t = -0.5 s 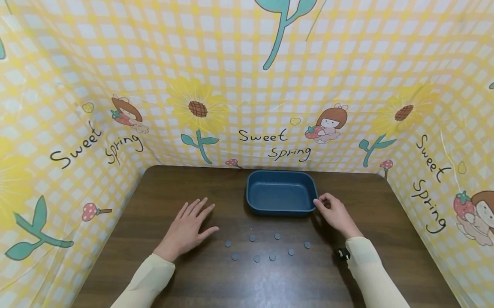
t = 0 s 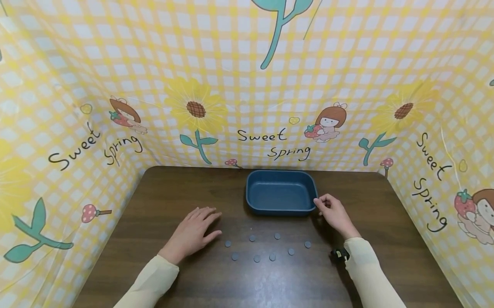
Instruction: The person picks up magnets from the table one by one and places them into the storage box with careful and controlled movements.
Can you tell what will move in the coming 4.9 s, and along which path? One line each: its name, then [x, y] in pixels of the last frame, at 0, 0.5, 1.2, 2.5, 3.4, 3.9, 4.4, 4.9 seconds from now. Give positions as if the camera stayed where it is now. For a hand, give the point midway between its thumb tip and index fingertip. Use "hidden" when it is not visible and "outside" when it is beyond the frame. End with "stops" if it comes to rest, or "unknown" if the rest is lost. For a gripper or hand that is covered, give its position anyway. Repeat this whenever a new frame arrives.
small dark round magnet: [228, 244] [228, 244] [228, 244] [230, 240] [243, 208] [253, 196] [259, 191] [265, 189]
left hand: [213, 221] [219, 232] [221, 241] [223, 236] [234, 206] [245, 195] [250, 190] [256, 187]

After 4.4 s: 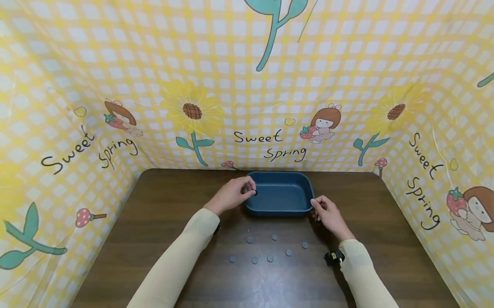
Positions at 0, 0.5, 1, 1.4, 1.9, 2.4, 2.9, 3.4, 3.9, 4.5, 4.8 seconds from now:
small dark round magnet: [255, 192] [262, 190] [265, 192] [266, 195] [268, 197] hidden hidden hidden hidden [266, 198] [266, 198]
left hand: [247, 192] [253, 189] [257, 191] [258, 192] [259, 194] [258, 194] [258, 194] [257, 195] [259, 191] [253, 188] [245, 189]

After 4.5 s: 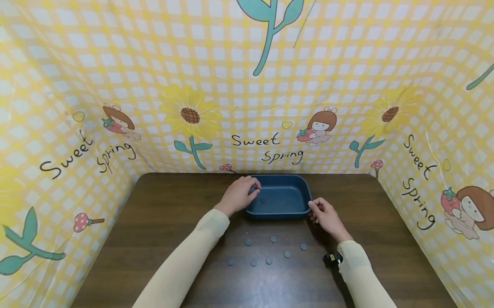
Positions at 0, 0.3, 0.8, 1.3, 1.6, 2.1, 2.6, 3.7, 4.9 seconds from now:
left hand: [251, 190] [244, 192] [234, 201] [226, 221] [223, 230] [225, 246] [226, 256] [225, 260] [225, 261]

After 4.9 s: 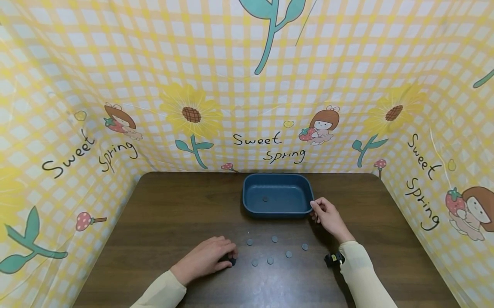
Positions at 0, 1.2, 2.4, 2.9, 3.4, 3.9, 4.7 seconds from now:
small dark round magnet: [233, 261] [236, 253] [245, 216] [253, 206] [259, 202] [262, 200] [266, 202]
left hand: [226, 260] [229, 250] [237, 215] [244, 205] [250, 201] [253, 199] [257, 200]

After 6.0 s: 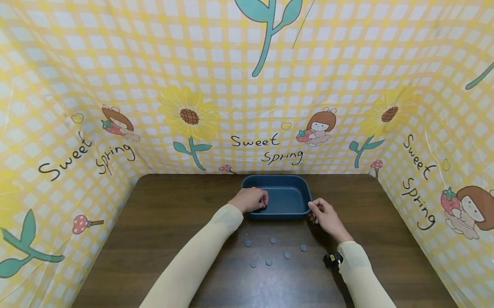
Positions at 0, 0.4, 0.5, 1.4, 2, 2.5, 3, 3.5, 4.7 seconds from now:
left hand: [256, 204] [256, 205] [255, 205] [257, 202] [251, 199] [244, 203] [237, 215] [236, 224] [241, 240]

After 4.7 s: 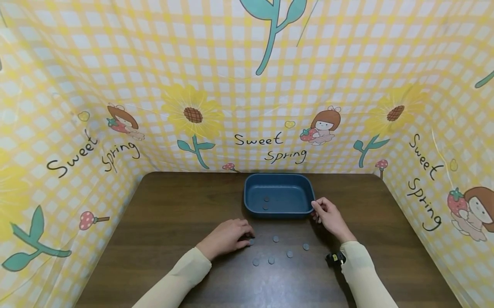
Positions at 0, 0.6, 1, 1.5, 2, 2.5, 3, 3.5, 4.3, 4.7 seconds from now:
small dark round magnet: [251, 242] [252, 242] [252, 242] [252, 242] [252, 242] [252, 244] [252, 244] [252, 243] [253, 230] [254, 220]
left hand: [244, 239] [244, 240] [245, 240] [245, 240] [244, 239] [244, 241] [244, 241] [244, 240] [244, 227] [245, 218]

